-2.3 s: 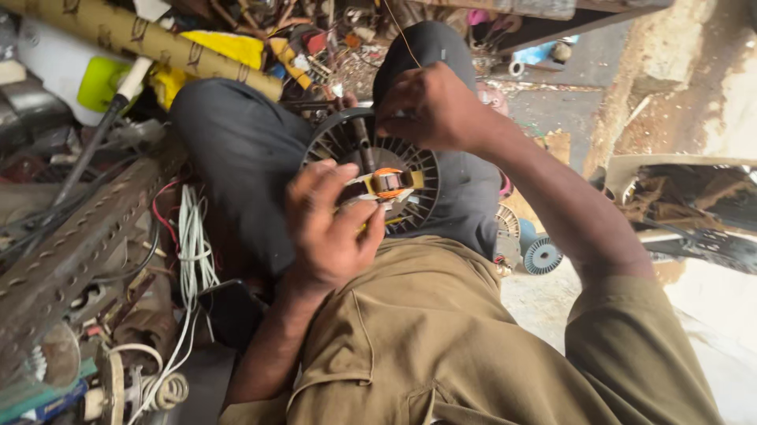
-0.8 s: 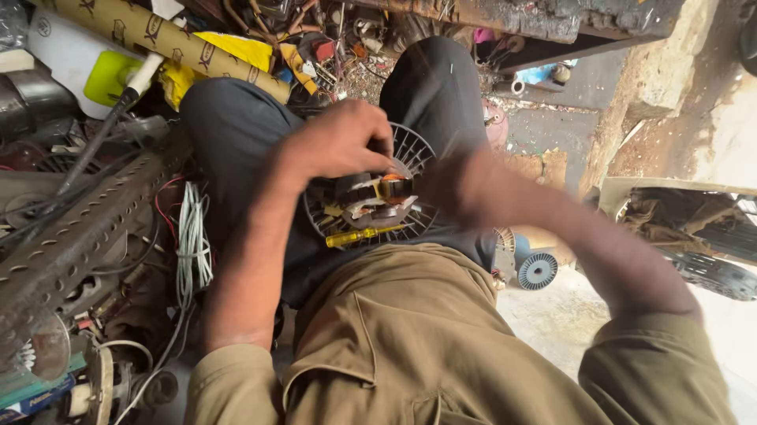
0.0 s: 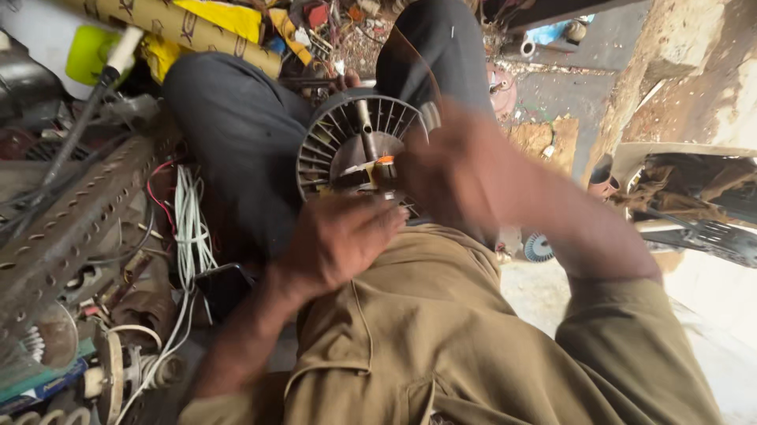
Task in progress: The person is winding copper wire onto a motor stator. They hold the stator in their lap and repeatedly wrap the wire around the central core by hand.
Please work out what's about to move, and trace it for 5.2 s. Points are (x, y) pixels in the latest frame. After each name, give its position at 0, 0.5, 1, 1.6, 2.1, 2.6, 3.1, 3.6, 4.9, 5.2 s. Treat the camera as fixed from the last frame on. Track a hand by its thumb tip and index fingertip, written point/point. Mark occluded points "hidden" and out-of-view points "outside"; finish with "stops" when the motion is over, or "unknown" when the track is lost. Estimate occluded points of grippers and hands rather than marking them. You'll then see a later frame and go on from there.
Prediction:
motor stator with shaft: (374, 175) (382, 175) (378, 170) (377, 173) (381, 170) (389, 172) (383, 172) (374, 175) (380, 189) (378, 206)
copper wire strand: (428, 76) (421, 193) hidden hidden hidden hidden (427, 23) (426, 75) (411, 38) (396, 135)
left hand: (372, 209)/(366, 191) (401, 143)/(392, 130) (419, 127)/(399, 109) (414, 132)/(395, 115) (380, 185)/(372, 142) (394, 138)/(385, 132) (371, 191)/(363, 186) (389, 226)/(385, 215) (365, 232)/(366, 227) (375, 218)/(360, 172)
right hand: (428, 194)/(428, 182) (445, 238)/(432, 228) (434, 152)/(414, 159) (435, 167)/(430, 159) (417, 149)/(424, 138) (426, 144)/(412, 129) (390, 116)/(392, 103) (432, 188)/(432, 179) (374, 125)/(369, 117) (402, 116)/(403, 116)

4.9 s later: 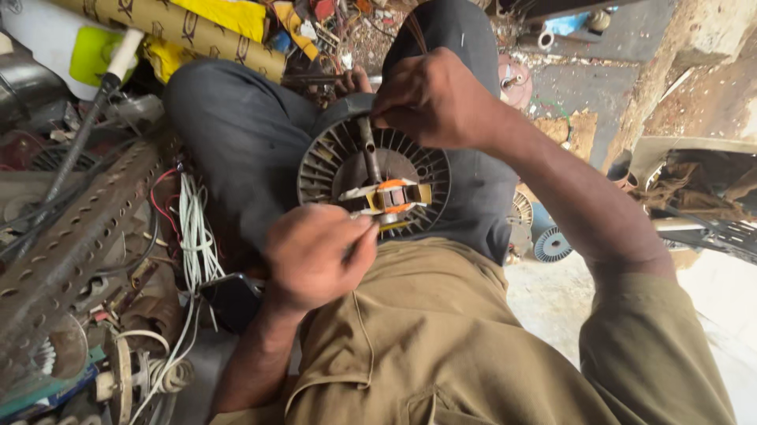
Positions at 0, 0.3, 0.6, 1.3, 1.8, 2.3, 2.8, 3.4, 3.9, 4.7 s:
motor stator with shaft: (384, 198) (383, 215) (378, 235) (393, 242) (375, 203) (367, 170) (361, 170) (394, 182) (376, 176) (388, 182)
copper wire strand: (419, 40) (402, 143) (401, 189) (422, 124) (420, 104) (402, 96) (406, 109) (390, 76) (405, 87) (407, 78)
left hand: (369, 242)/(370, 238) (380, 227)/(365, 181) (373, 255)/(351, 201) (396, 262)/(379, 221) (379, 224)/(361, 185) (370, 190)/(376, 176) (343, 183)/(324, 133) (372, 170)/(376, 141) (360, 193)/(335, 144) (382, 197)/(386, 185)
right hand: (379, 132)/(374, 123) (408, 123)/(410, 122) (447, 147)/(436, 151) (408, 256)/(410, 220) (390, 228)/(383, 168) (372, 197)/(366, 151) (368, 193)/(365, 145) (437, 124)/(401, 125) (423, 191)/(399, 150) (414, 166)/(398, 150)

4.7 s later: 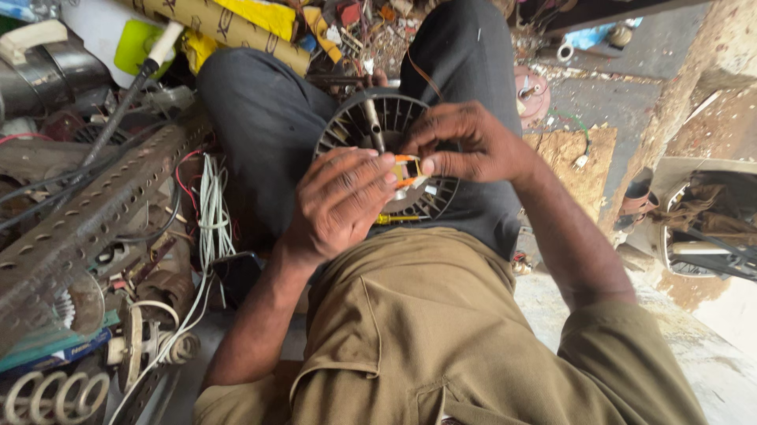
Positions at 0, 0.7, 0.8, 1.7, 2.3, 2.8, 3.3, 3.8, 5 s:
copper wire strand: (423, 74) (427, 186) hidden hidden hidden hidden hidden (390, 115) hidden
left hand: (394, 187)/(398, 174) (418, 123)/(409, 116) (405, 142)/(398, 131) (393, 142)/(378, 134) (417, 122)/(394, 117) (379, 144)/(368, 148) (394, 167)/(378, 165) (388, 191)/(383, 191) (386, 186)/(374, 187)
right hand: (426, 158)/(412, 144) (456, 206)/(432, 192) (467, 244)/(426, 218) (422, 96)/(422, 86) (448, 94)/(446, 88) (421, 102)/(421, 93) (403, 116)/(397, 112) (403, 108)/(403, 102) (403, 130)/(399, 123)

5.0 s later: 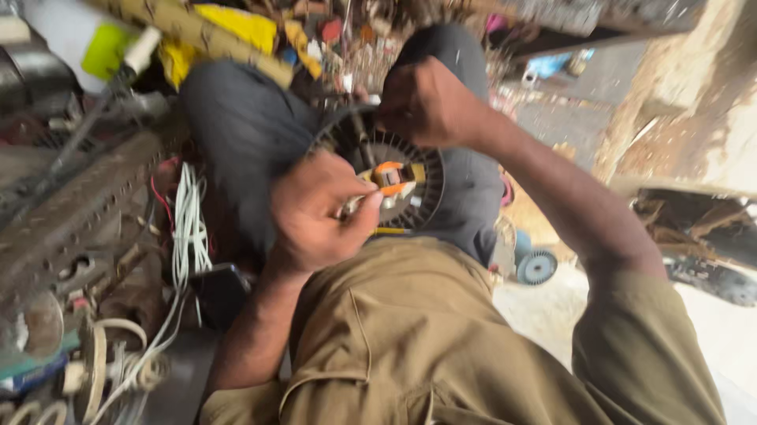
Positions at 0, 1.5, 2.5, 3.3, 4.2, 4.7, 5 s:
copper wire strand: hidden (395, 96) hidden hidden (400, 69) (402, 82) (406, 69)
left hand: (370, 197)/(358, 198) (397, 221)/(385, 207) (377, 160)/(383, 152) (393, 135)/(381, 128) (367, 195)/(356, 198) (371, 202)/(368, 191) (412, 142)/(393, 126)
right hand: (387, 143)/(383, 136) (402, 190)/(392, 181) (417, 223)/(413, 213) (416, 113)/(421, 104) (415, 169)/(394, 158) (411, 191)/(405, 177) (429, 159)/(417, 156)

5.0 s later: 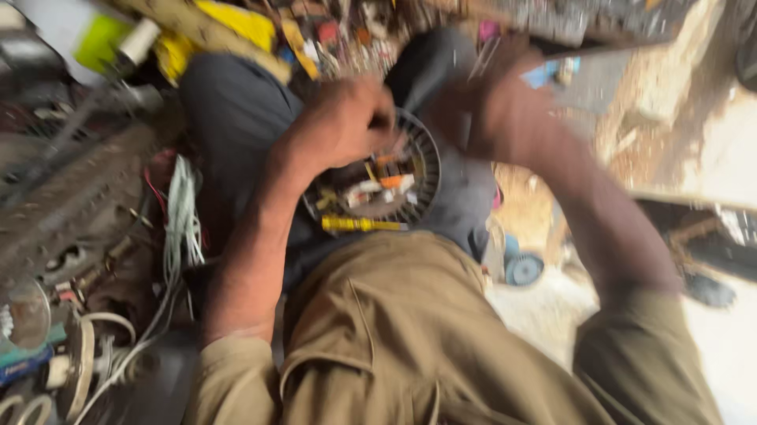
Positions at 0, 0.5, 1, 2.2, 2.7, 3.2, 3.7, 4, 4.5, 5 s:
copper wire strand: (405, 70) (412, 50) (419, 29) hidden hidden (398, 85) hidden hidden hidden hidden
left hand: (408, 142)/(390, 126) (406, 132)/(388, 121) (356, 189)/(346, 188) (363, 159)/(352, 161) (368, 205)/(362, 204) (383, 216)/(384, 208) (396, 192)/(389, 179) (402, 132)/(380, 124) (371, 157)/(364, 152) (365, 179)/(353, 186)
right hand: (425, 160)/(413, 156) (430, 122)/(426, 118) (393, 109)/(396, 97) (389, 129)/(389, 122) (385, 145)/(376, 137) (400, 179)/(402, 169) (412, 206)/(416, 198) (429, 107)/(435, 97) (398, 109)/(398, 99) (394, 131)/(387, 122)

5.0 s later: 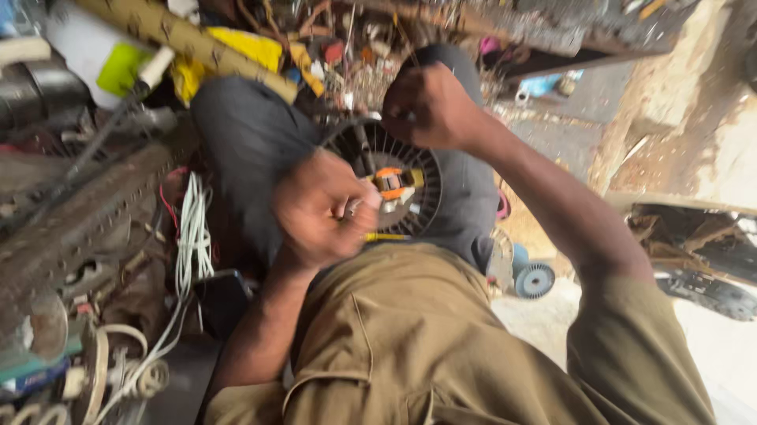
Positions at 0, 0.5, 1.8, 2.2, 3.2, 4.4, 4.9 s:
motor stator with shaft: (389, 184) (385, 185) (382, 194) (384, 189) (372, 191) (383, 187) (372, 198)
left hand: (369, 191)/(357, 198) (375, 222)/(368, 218) (409, 147)/(397, 139) (379, 216)/(373, 213) (391, 231)/(388, 223) (373, 222)/(366, 217) (369, 226)/(369, 214)
right hand: (397, 145)/(390, 136) (379, 150)/(375, 148) (431, 127)/(427, 119) (397, 171)/(387, 163) (412, 206)/(397, 200) (379, 146)/(376, 146) (403, 185)/(398, 176)

